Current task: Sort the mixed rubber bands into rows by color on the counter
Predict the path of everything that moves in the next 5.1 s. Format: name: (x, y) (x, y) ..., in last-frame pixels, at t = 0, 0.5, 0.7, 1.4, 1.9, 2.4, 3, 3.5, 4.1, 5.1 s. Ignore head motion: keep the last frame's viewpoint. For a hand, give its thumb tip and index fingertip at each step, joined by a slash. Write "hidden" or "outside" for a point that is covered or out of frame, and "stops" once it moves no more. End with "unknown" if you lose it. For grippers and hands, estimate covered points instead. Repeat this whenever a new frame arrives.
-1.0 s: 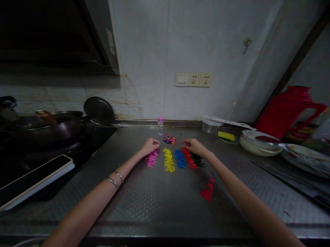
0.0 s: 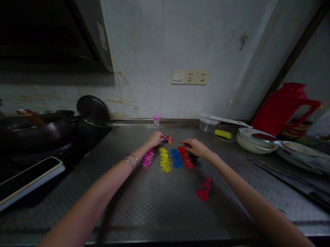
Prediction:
yellow rubber band: (164, 138) (164, 137) (162, 142) (160, 147) hidden hidden hidden hidden hidden hidden
pink rubber band: hidden hidden hidden hidden hidden (172, 140) (173, 138) (148, 150) hidden hidden
left hand: (165, 139)/(166, 139) (163, 138)/(163, 137) (162, 142)/(163, 142) (159, 147)/(161, 145) (156, 145)/(157, 145) (151, 143)/(152, 143) (147, 141)/(148, 141) (145, 140)/(146, 141) (145, 142)/(147, 142) (170, 140)/(172, 141)
right hand: (187, 148)/(181, 144) (187, 147)/(181, 144) (186, 147)/(180, 143) (180, 143)/(176, 141) (171, 143)/(171, 143) (173, 141)/(172, 141) (173, 139)/(172, 139) (150, 151)/(148, 152) (176, 147)/(175, 147) (186, 148)/(184, 148)

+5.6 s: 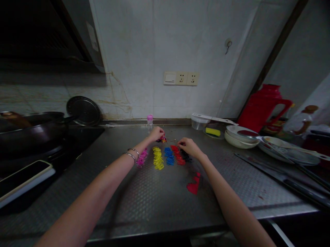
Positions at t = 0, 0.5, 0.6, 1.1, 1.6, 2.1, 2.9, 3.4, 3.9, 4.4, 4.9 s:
red rubber band: (164, 135) (173, 141) (173, 143) hidden hidden hidden hidden hidden hidden hidden hidden
red rubber band: hidden hidden hidden hidden hidden hidden hidden (166, 141) (173, 144) hidden hidden
left hand: (163, 134)/(164, 135) (172, 140)/(173, 140) (173, 142)/(174, 143) (160, 136)/(161, 138) (146, 136)/(146, 141) (146, 138)/(146, 142) (145, 138)/(146, 143) (145, 138)/(146, 143) (146, 138)/(146, 143) (152, 139)/(154, 138) (157, 140)/(159, 139)
right hand: (179, 145)/(177, 146) (180, 144)/(178, 144) (180, 144)/(178, 144) (180, 145)/(179, 145) (178, 145)/(177, 145) (168, 140)/(167, 140) (171, 140)/(169, 140) (167, 141)/(166, 142) (175, 144)/(173, 144) stops

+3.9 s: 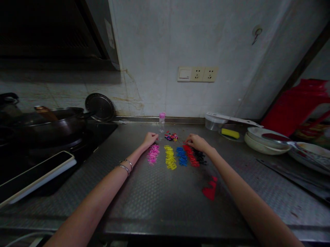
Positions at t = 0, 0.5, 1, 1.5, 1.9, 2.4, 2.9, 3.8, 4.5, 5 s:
pink rubber band: hidden hidden (171, 137) (167, 134) (154, 143) hidden hidden hidden hidden hidden
yellow rubber band: hidden hidden hidden hidden hidden hidden (176, 140) (171, 149) hidden hidden
left hand: (158, 136)/(158, 141) (164, 137)/(166, 136) (169, 138)/(171, 138) (166, 135)/(167, 135) (153, 142)/(154, 142) (152, 142)/(153, 143) (151, 141)/(152, 141) (151, 141)/(153, 142) (172, 140)/(175, 139) (175, 140)/(174, 140)
right hand: (188, 143)/(186, 143) (189, 143)/(187, 144) (189, 144)/(186, 145) (190, 144)/(188, 144) (190, 144)/(188, 144) (186, 141)/(183, 141) (177, 140)/(177, 141) (173, 150)/(172, 150) (188, 141)/(186, 142) (188, 142)/(187, 142)

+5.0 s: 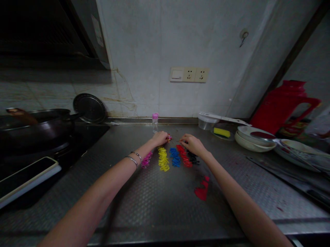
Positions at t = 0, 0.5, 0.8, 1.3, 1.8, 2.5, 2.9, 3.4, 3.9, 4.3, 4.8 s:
yellow rubber band: hidden (169, 139) (170, 139) (164, 140) (161, 148) hidden hidden hidden hidden hidden hidden
pink rubber band: hidden hidden hidden hidden hidden hidden (167, 140) (168, 139) (155, 143) (148, 149) hidden
left hand: (168, 141)/(167, 140) (169, 137)/(169, 139) (169, 137)/(169, 137) (163, 141)/(164, 142) (159, 148)/(161, 148) (147, 139)/(148, 139) (146, 140)/(148, 140) stops
right hand: (181, 142)/(180, 143) (181, 142)/(180, 143) (182, 143)/(180, 143) (182, 143)/(180, 144) (181, 145)/(180, 145) (169, 142)/(170, 143) (168, 141)/(170, 142) (168, 141)/(169, 140) (154, 145)/(153, 144) (151, 150)/(148, 148) (188, 141)/(186, 140)

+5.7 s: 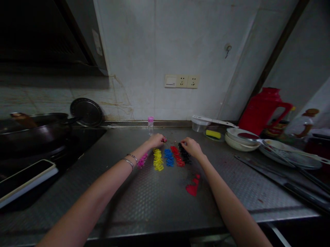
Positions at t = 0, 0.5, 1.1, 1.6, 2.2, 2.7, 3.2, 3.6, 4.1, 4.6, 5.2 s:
yellow rubber band: hidden (164, 142) (158, 146) hidden hidden hidden hidden hidden hidden hidden hidden
red rubber band: hidden hidden hidden hidden hidden hidden (165, 140) (170, 141) (172, 146) hidden hidden
left hand: (163, 143)/(165, 143) (163, 142)/(164, 144) (157, 146)/(158, 147) (148, 140)/(148, 141) (141, 137)/(140, 139) (141, 137)/(139, 141) (140, 137)/(139, 141) (140, 137)/(139, 141) (140, 137)/(140, 140) (141, 137)/(141, 139) (155, 141)/(158, 139)
right hand: (182, 143)/(181, 144) (182, 144)/(181, 144) (182, 144)/(181, 145) (182, 145)/(181, 145) (180, 144)/(178, 144) (168, 141)/(167, 140) (166, 140)/(166, 141) (172, 142)/(170, 143) (175, 146)/(173, 146) (178, 144)/(176, 143) (178, 145)/(175, 145)

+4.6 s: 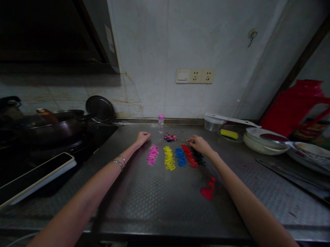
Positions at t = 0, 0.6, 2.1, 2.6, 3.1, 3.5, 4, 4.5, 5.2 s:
red rubber band: hidden hidden (180, 139) (191, 147) hidden hidden hidden hidden hidden
pink rubber band: hidden hidden hidden hidden hidden (160, 140) (160, 140) (161, 140) (152, 145)
left hand: (151, 135)/(151, 137) (166, 139)/(168, 137) (179, 139)/(180, 140) (191, 145)/(192, 145) (165, 136)/(164, 138) (157, 134)/(157, 136) (155, 132)/(156, 136) (152, 134)/(155, 136) (152, 134)/(154, 136)
right hand: (191, 143)/(187, 142) (190, 144)/(187, 143) (200, 139)/(198, 139) (202, 140)/(199, 139) (200, 141)/(198, 141) (198, 142)/(196, 141) (177, 141)/(174, 140) (164, 140)/(160, 140) (156, 148)/(151, 146)

